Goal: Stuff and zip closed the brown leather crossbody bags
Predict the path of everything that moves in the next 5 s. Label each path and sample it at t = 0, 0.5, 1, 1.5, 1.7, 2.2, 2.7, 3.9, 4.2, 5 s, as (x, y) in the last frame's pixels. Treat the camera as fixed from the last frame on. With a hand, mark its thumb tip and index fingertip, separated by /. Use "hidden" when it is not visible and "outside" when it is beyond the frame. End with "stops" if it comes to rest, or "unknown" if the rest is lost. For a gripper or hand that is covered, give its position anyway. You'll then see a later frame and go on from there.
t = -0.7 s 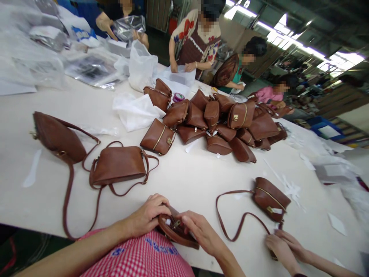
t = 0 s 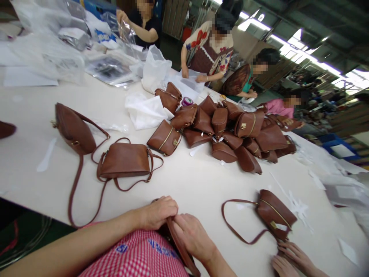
brown leather crossbody bag: (176, 235) (169, 226) (170, 228) (171, 228) (171, 226) (168, 223) (171, 226) (168, 227) (169, 226) (177, 233)
left hand: (170, 221)/(172, 226) (159, 208)/(165, 206) (159, 219)/(162, 216) (161, 217)/(161, 222) (165, 212)/(165, 219) (156, 220)/(154, 218) (159, 219)/(159, 221) (160, 220)/(168, 216) (162, 219)/(167, 220) (163, 224)/(169, 221)
right hand: (172, 231)/(171, 232) (185, 225)/(180, 228) (180, 224)/(175, 226) (175, 219)/(174, 222) (170, 216)/(169, 212) (173, 220)/(171, 217) (174, 220)/(170, 217) (172, 216)/(168, 213) (173, 225)/(170, 222) (173, 213)/(172, 219)

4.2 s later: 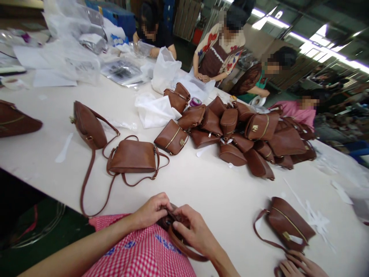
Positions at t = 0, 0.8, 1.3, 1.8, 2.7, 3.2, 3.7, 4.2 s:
brown leather crossbody bag: (172, 222) (180, 229) (180, 226) (182, 228) (188, 228) (186, 226) stops
left hand: (166, 214)/(171, 216) (167, 219)/(173, 217) (170, 216)/(176, 216) (170, 219)/(176, 214) (173, 214)/(170, 218) (173, 216)/(171, 216) (172, 218)/(171, 216) (174, 222)/(173, 220)
right hand: (176, 221)/(173, 218) (177, 209)/(175, 215) (186, 238)/(175, 210) (176, 224)/(180, 217) (194, 231)/(195, 239) (195, 225)/(191, 230) (196, 233)/(189, 233) (192, 232)/(194, 234)

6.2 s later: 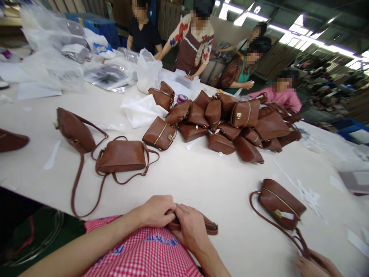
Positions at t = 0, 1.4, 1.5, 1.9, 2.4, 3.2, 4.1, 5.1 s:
brown leather crossbody bag: (190, 222) (177, 212) (176, 215) (174, 214) (185, 226) (179, 224) (180, 220) (178, 220)
left hand: (173, 216)/(171, 219) (167, 195)/(168, 201) (167, 197)/(171, 200) (162, 195)/(164, 200) (165, 215)/(167, 210) (167, 216)/(163, 204) (166, 212)/(166, 208) (168, 207)/(173, 215)
right hand: (171, 223)/(170, 213) (187, 213)/(182, 203) (187, 211)/(183, 209) (185, 236)/(182, 209) (172, 222)/(171, 222) (167, 212)/(166, 211) (180, 216)/(179, 221) (180, 211)/(179, 216)

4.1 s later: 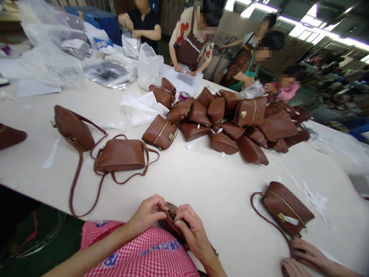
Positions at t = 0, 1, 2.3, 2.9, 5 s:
left hand: (164, 216)/(164, 211) (166, 211)/(171, 219) (165, 218)/(166, 213) (162, 212)/(161, 207) (170, 198)/(167, 203)
right hand: (178, 221)/(177, 226) (178, 215)/(177, 220) (175, 219)/(174, 227) (166, 211)/(162, 212) (206, 245)/(204, 229)

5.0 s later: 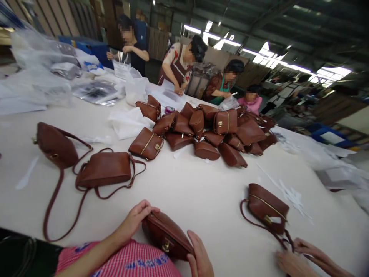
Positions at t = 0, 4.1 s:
brown leather crossbody bag: (167, 235) (213, 147)
left hand: (153, 203)/(151, 209) (89, 176)/(85, 165)

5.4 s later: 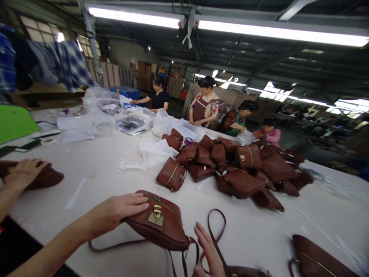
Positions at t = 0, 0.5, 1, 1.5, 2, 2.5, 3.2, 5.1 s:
brown leather crossbody bag: (157, 220) (161, 241) (157, 235) (167, 240) (162, 240) (162, 235) (159, 244) hidden
left hand: (134, 213)/(149, 207) (156, 209)/(164, 202) (153, 276)/(148, 231) (143, 256)/(145, 255) (135, 250)/(141, 252) (133, 248)/(136, 248) (103, 255)/(107, 258) unknown
right hand: (188, 266)/(192, 235) outside/(161, 276) (160, 259)/(151, 240) (142, 254)/(142, 253) (158, 228)/(153, 233) (189, 217)/(189, 219) (169, 241)/(163, 234) unknown

